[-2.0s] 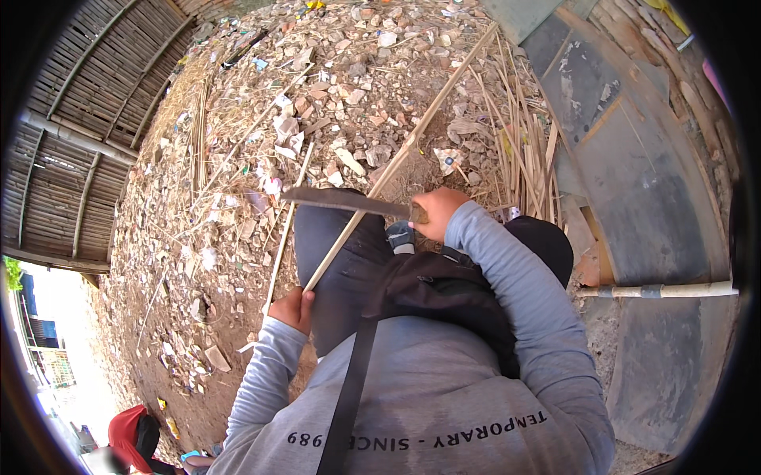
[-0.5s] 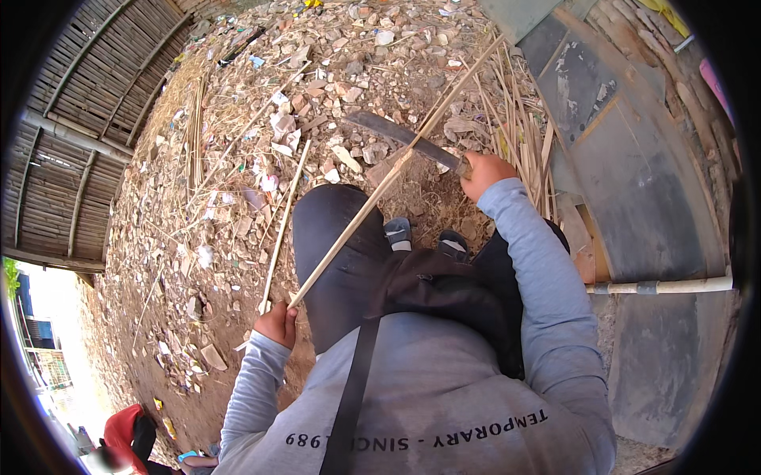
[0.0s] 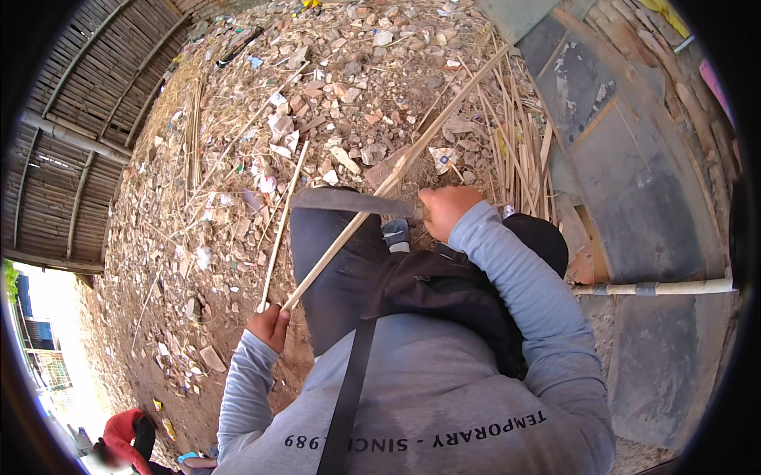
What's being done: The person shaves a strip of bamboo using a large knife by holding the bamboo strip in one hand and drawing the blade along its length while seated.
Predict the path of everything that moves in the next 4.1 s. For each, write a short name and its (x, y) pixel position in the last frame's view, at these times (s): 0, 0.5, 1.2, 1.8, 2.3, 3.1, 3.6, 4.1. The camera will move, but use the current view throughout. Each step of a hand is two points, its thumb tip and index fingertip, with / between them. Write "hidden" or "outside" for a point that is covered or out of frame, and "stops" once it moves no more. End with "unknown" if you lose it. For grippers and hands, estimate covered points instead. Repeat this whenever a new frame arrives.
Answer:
large knife: (359, 203) (418, 132) (403, 147) (390, 166) (460, 103) (445, 99) (424, 126) (417, 123)
long bamboo strip: (380, 195) (375, 197) (360, 223) (359, 222) (328, 212) (287, 171) (288, 162) (313, 171)
left hand: (286, 311)/(280, 321) (280, 318)/(274, 325) (292, 304)/(284, 309) (278, 310)/(269, 320) (244, 326)/(240, 335) (212, 299)/(212, 302) (211, 296)/(212, 302) (226, 299)/(225, 307)
right hand: (431, 215)/(435, 202) (473, 176)/(473, 156) (461, 183)/(463, 173) (449, 193)/(454, 180) (481, 160)/(489, 151) (483, 155)/(491, 146) (476, 166)/(483, 152) (469, 166)/(476, 150)

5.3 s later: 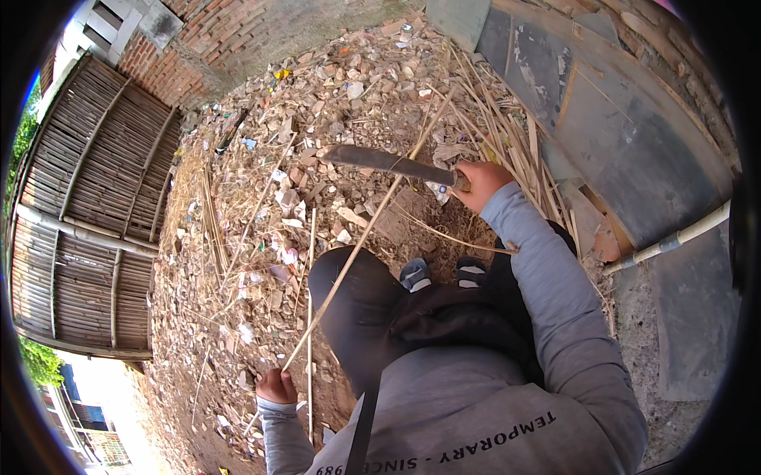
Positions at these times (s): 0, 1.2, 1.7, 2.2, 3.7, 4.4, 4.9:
large knife: (396, 165) (447, 115) (459, 111) (377, 220) (353, 279) (355, 249) (354, 276)
long bamboo strip: (352, 256) (351, 269) (348, 263) (376, 274) (374, 262) (367, 260) (372, 264)
left hand: (282, 372)/(282, 375) (272, 380)/(271, 388) (295, 369)/(294, 378) (322, 363)/(319, 368) (343, 339)/(336, 344) (341, 332)/(335, 331) (346, 342)/(338, 351)
right hand: (457, 189)/(460, 171) (478, 166)/(486, 154) (475, 164)/(484, 159) (437, 237)/(440, 220) (416, 265)/(415, 256) (420, 247)/(419, 236) (417, 258)/(415, 248)

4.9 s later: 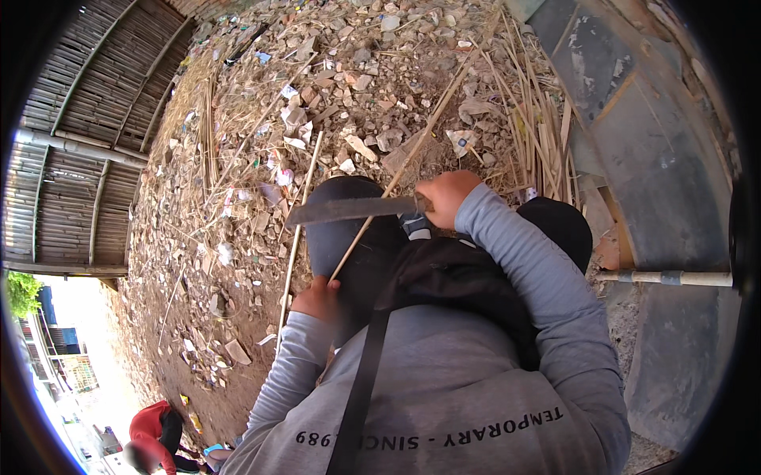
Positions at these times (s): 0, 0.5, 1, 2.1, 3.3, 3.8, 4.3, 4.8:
large knife: (358, 209) (361, 216) (360, 221) (361, 193) (424, 108) (403, 144) (389, 159) (387, 156)
long bamboo strip: (380, 199) (383, 199) (384, 195) (395, 169) (378, 195) (359, 216) (350, 217) (348, 216)
left hand: (335, 281)/(324, 289) (337, 275)/(327, 283) (334, 273)/(326, 281) (330, 274)/(324, 283) (293, 308)/(290, 308) (274, 304)/(272, 309) (261, 301)/(260, 310) (255, 302)/(256, 313)
right hand: (432, 205)/(431, 193) (433, 206)/(432, 196) (437, 196)/(440, 186) (433, 193)/(434, 177) (479, 151)/(482, 136) (467, 171)/(468, 155) (459, 172)/(462, 159) (459, 173)/(462, 158)

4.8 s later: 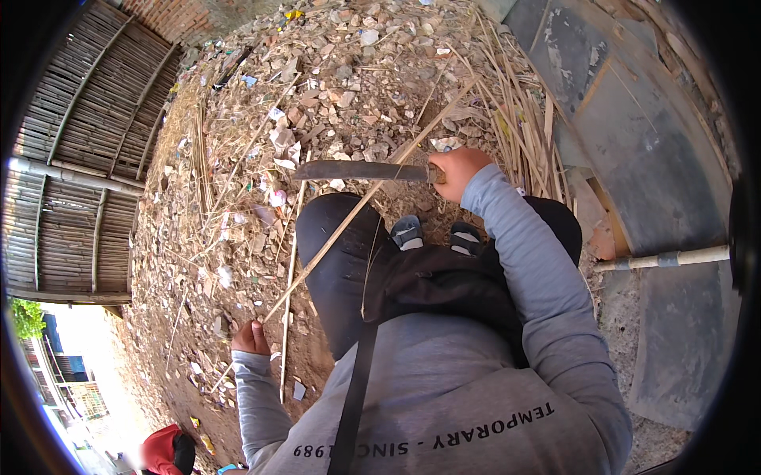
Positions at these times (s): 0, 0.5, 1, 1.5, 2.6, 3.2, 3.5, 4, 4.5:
large knife: (369, 171) (380, 156) (391, 131) (418, 109) (482, 84) (507, 73) (448, 69) (387, 115) (383, 124)
long bamboo strip: (339, 233) (324, 239) (322, 238) (321, 241) (316, 243) (330, 206) (349, 195) (366, 188) (381, 207)
left hand: (255, 322)/(257, 332) (242, 328)/(243, 342) (238, 330)/(240, 344) (240, 335)/(241, 349) (238, 332)/(240, 347) (282, 318)/(277, 328) (296, 302)/(290, 314) (339, 321)/(307, 309) (329, 320)/(311, 316)
right hand: (440, 181)/(442, 166) (447, 176)/(446, 159) (454, 165)/(457, 151) (467, 153)/(471, 136) (480, 137)/(490, 130) (487, 120)/(496, 112) (460, 132)/(469, 126) (434, 163)/(443, 145) (434, 166)/(442, 153)

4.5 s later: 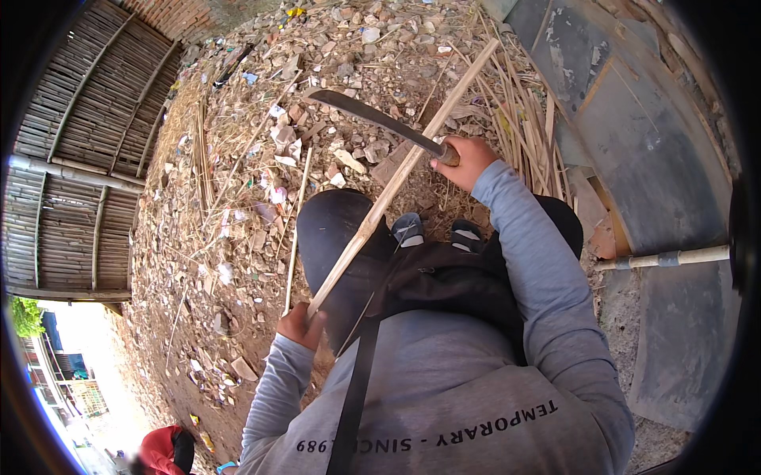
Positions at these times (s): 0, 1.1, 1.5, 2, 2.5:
large knife: (384, 121) (345, 230) (347, 199) (341, 217) (355, 210)
long bamboo strip: (382, 204) (382, 178) (376, 177) stops
left hand: (329, 318)/(312, 314) (322, 294)/(317, 304) stops
right hand: (434, 164)/(443, 150) (413, 227)/(413, 211) (410, 204)/(419, 189) (408, 220)/(411, 207) (419, 212)/(417, 195)

